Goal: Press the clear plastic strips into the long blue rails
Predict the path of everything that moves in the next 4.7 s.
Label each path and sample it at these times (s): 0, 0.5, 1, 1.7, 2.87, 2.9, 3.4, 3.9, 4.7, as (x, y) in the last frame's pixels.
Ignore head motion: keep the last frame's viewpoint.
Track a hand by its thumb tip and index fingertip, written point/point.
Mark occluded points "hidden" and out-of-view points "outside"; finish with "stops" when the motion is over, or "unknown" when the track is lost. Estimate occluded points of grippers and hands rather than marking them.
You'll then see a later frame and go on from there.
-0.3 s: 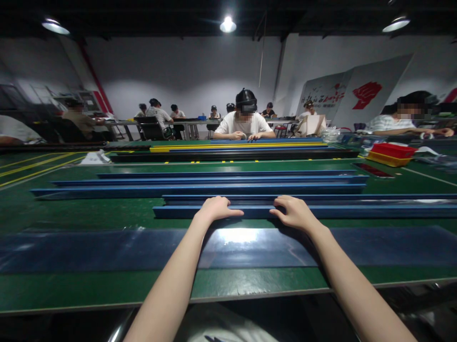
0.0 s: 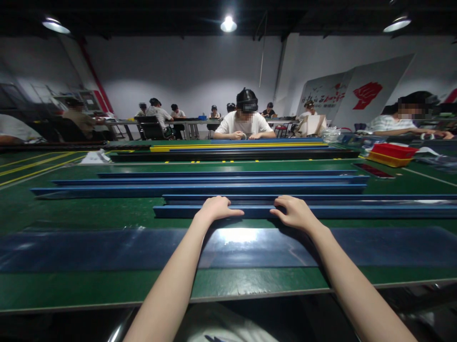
left hand: (245, 213)/(228, 213) (246, 213)/(228, 213) (246, 213)/(228, 213) (246, 213)/(228, 213) (245, 213)/(228, 212) (245, 213)/(228, 212) (245, 213)/(229, 212) (241, 214)/(231, 210) (234, 212)/(226, 209)

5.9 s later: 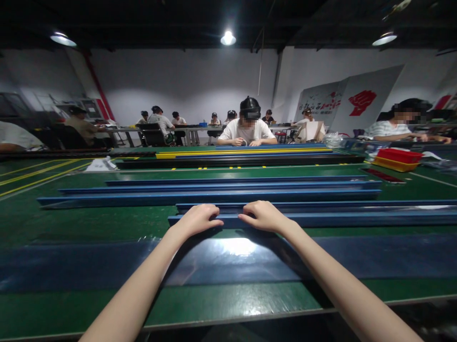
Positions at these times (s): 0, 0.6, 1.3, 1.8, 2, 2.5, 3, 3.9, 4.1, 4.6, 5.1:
long blue rail: (325, 215) (320, 217) (317, 220) (316, 220) (316, 219) (315, 219) stops
left hand: (223, 223)/(216, 222) (200, 223)/(195, 221) (203, 227)/(196, 226) (206, 219)/(204, 220) (203, 216)/(200, 219) (194, 214)/(191, 220) (194, 214)/(190, 221) (182, 215)/(181, 222) (180, 215)/(179, 222) stops
right hand: (240, 217)/(247, 220) (237, 221)/(244, 224) (236, 226)/(243, 228) (230, 230)/(230, 224) (230, 229)/(230, 224) stops

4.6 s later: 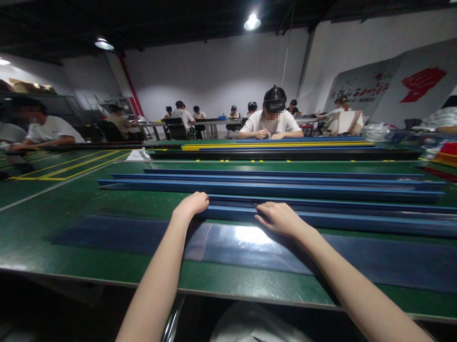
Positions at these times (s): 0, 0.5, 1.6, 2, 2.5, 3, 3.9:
long blue rail: (348, 217) (349, 217) (351, 217) (361, 218) (374, 219) (358, 213) (314, 206)
left hand: (206, 202)/(207, 208) (206, 202)/(207, 207) (243, 203)/(236, 213) (263, 202)/(256, 210) (308, 207)/(297, 204) (281, 199)/(276, 200) (279, 197)/(274, 196)
right hand: (256, 216)/(258, 216) (256, 216)/(259, 216) (257, 216)/(262, 217) (287, 217)/(289, 218) (317, 198)/(317, 204) (317, 204)/(318, 201) (289, 207)/(293, 195)

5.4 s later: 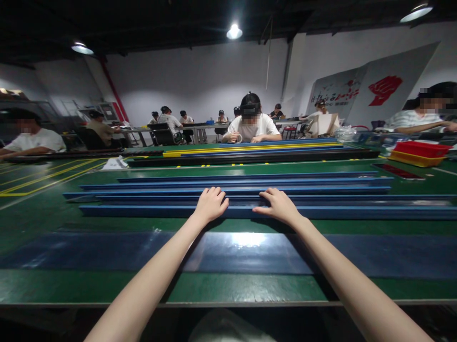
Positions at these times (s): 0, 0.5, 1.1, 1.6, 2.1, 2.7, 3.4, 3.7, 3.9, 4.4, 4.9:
long blue rail: (253, 207) (247, 203) (249, 202) (247, 197) (249, 189) stops
long blue rail: (234, 180) (234, 180) (234, 180) (234, 180) (234, 180) (234, 180) (234, 180) (234, 180) (248, 171) (250, 169) (245, 155)
long blue rail: (223, 191) (223, 191) (230, 189) (231, 185) (236, 178) (234, 176) stops
left hand: (227, 198)/(224, 199) (217, 195)/(215, 191) (207, 193)/(206, 191) (205, 189)/(205, 189) (203, 181)/(205, 181) (205, 180)/(205, 182) (214, 179)/(214, 179) (231, 170)/(234, 162) (235, 177)/(236, 167) (233, 175)/(234, 165) (230, 163)/(230, 149)
right hand: (254, 209)/(259, 197) (255, 204)/(257, 188) (257, 203)/(258, 189) (255, 200)/(257, 188) (247, 190)/(251, 181) (247, 188)/(250, 179) (256, 179)/(254, 177) (266, 170)/(265, 165) (266, 174)/(266, 166) (263, 174)/(264, 164) (267, 163)/(270, 150)

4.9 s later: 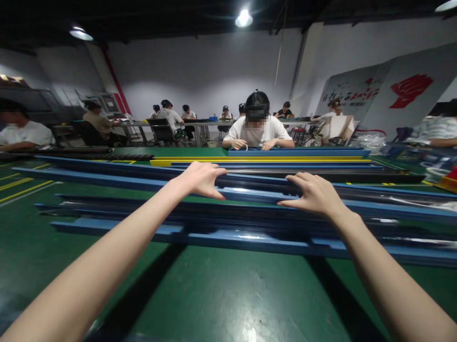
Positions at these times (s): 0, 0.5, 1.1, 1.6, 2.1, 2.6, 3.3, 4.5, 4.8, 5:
long blue rail: (246, 187) (234, 230) (210, 253) (207, 258) (203, 259) (203, 261) (206, 258) (166, 258) stops
left hand: (224, 199)/(227, 174) (207, 264)/(212, 220) (191, 294)/(199, 244) (191, 302)/(200, 248) (305, 294)/(281, 269) (284, 277)/(276, 269) (279, 277)/(275, 268) (235, 270)/(235, 261) (280, 283)/(275, 273) (285, 284)/(277, 274)
right hand: (279, 202)/(284, 179) (286, 262)/(289, 226) (267, 303)/(274, 262) (265, 315)/(272, 268) (313, 275)/(310, 270) (310, 281)/(314, 292) (310, 284)/(316, 293) (322, 268)/(316, 275) (307, 269)/(304, 276) (305, 270)/(303, 279)

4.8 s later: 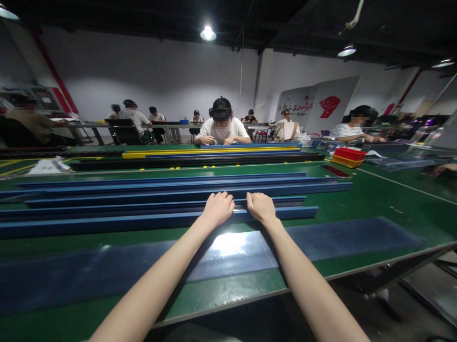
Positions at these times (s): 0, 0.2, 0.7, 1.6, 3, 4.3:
long blue rail: (151, 217) (151, 217) (137, 217) (113, 218) (117, 217) (116, 217)
left hand: (233, 202)/(232, 203) (236, 203)/(234, 204) (224, 203)/(222, 204) (195, 203)/(198, 200) (224, 201)/(223, 202) (220, 233)/(220, 232)

